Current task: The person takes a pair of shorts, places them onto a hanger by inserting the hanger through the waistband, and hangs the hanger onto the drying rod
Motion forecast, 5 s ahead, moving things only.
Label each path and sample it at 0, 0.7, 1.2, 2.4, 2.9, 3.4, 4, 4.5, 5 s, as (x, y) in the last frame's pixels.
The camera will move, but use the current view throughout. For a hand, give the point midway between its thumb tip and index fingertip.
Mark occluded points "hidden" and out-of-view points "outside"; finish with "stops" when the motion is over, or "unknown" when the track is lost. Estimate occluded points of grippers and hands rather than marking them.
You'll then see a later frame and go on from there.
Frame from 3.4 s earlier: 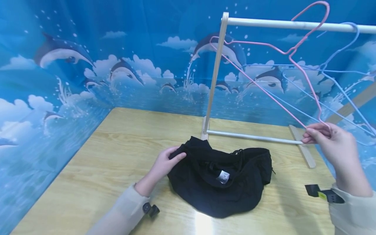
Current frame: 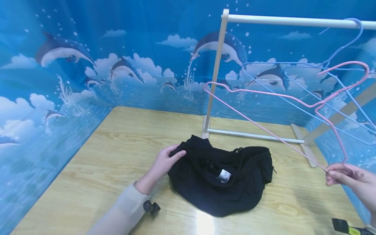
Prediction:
pink wire hanger: (295, 116) (278, 127) (266, 138) (267, 147) (268, 150) (265, 156) (264, 156) (260, 156) (254, 156)
right hand: (327, 170) (316, 174) (312, 178) (317, 185) (318, 186) (316, 187) (317, 188) (315, 186) (312, 184)

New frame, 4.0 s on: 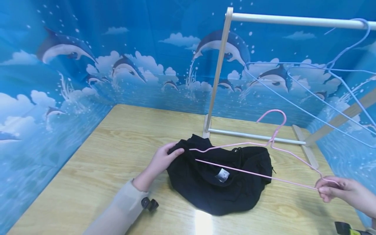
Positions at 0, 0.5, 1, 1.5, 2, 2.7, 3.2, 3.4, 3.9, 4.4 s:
pink wire hanger: (266, 157) (262, 157) (255, 157) (255, 157) (249, 158) (246, 160) (242, 161) (241, 161) (236, 161) (235, 160)
left hand: (183, 147) (184, 146) (185, 146) (187, 146) (191, 148) (192, 151) (194, 154) (195, 156) stops
right hand: (318, 190) (317, 189) (314, 186) (313, 184) (306, 184) (302, 183) (299, 181) (299, 181) (298, 179) (295, 178)

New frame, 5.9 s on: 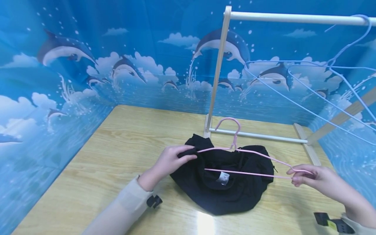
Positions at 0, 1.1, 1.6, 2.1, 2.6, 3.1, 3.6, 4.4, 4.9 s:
pink wire hanger: (232, 160) (229, 157) (229, 157) (228, 156) (226, 154) stops
right hand: (290, 177) (290, 172) (290, 169) (291, 164) (296, 162) (284, 161) (266, 157) (260, 156) (259, 155)

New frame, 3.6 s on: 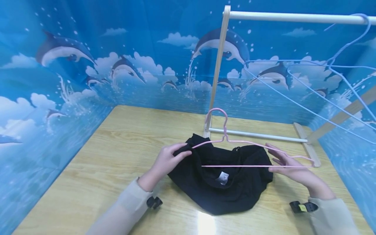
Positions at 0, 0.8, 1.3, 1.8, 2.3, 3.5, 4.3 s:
pink wire hanger: (225, 153) (225, 152) (225, 152) (224, 151) (223, 151) (220, 147) (217, 145)
right hand: (266, 157) (260, 156) (259, 155) (259, 158) (264, 160) (270, 156) (274, 157)

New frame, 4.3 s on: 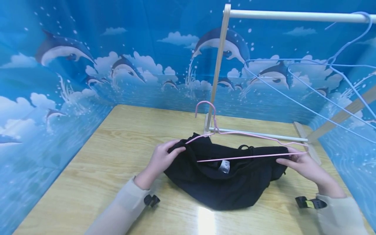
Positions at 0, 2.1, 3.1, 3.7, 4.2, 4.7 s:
pink wire hanger: (217, 145) (211, 144) (211, 147) (211, 149) (211, 150) (217, 158)
black shorts: (225, 174) (231, 172) (231, 173) (231, 173) (231, 175) (232, 176)
left hand: (184, 146) (178, 146) (175, 148) (176, 150) (177, 151) (182, 152)
right hand: (275, 157) (295, 158) (296, 158) (293, 158) (293, 160) (293, 156)

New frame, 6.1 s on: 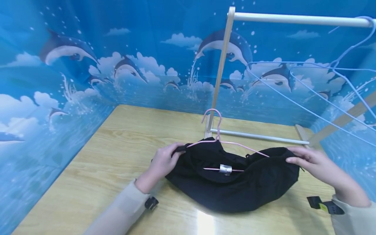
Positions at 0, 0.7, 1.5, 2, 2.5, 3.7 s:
pink wire hanger: (217, 154) (219, 152) (222, 149) (227, 147) (231, 146) (230, 145)
right hand: (287, 154) (277, 158) (275, 155) (278, 152) (284, 151) (285, 150)

